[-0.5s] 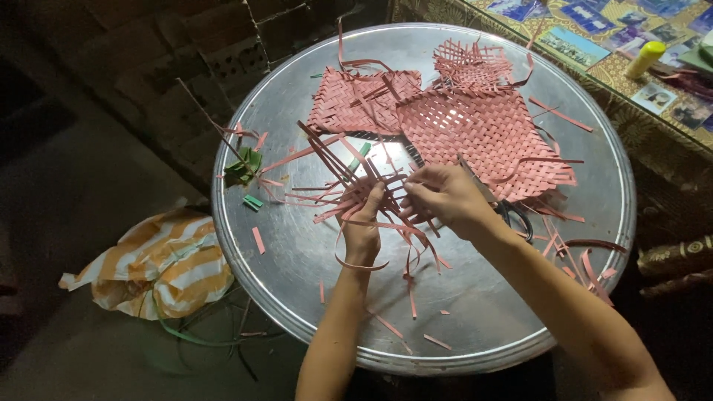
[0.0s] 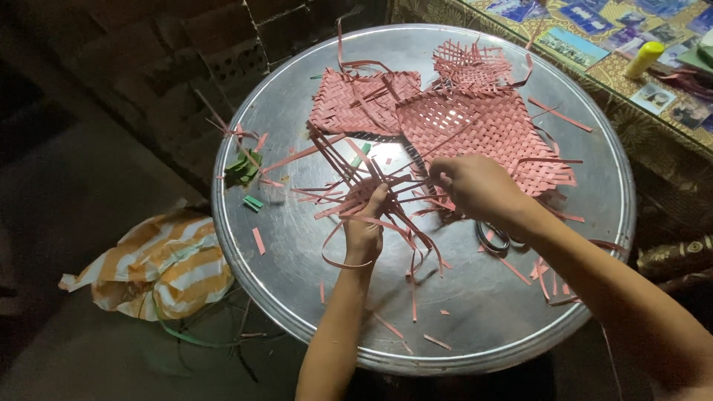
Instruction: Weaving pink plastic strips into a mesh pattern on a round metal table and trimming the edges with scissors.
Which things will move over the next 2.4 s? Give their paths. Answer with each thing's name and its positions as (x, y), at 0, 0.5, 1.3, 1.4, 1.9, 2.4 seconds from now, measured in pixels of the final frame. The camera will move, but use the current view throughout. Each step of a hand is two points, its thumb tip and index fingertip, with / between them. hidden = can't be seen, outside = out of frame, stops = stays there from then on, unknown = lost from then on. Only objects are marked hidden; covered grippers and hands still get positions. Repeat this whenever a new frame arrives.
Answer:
left hand: (388, 188)/(378, 181) (391, 192)/(382, 184) (399, 203)/(395, 190) (399, 198)/(391, 188) (397, 189)/(386, 183) (393, 190)/(383, 183)
right hand: (441, 180)/(432, 182) (453, 179)/(435, 177) (443, 209)/(437, 210) (441, 208)/(434, 208) (438, 225)/(425, 221) (414, 217)/(409, 217)

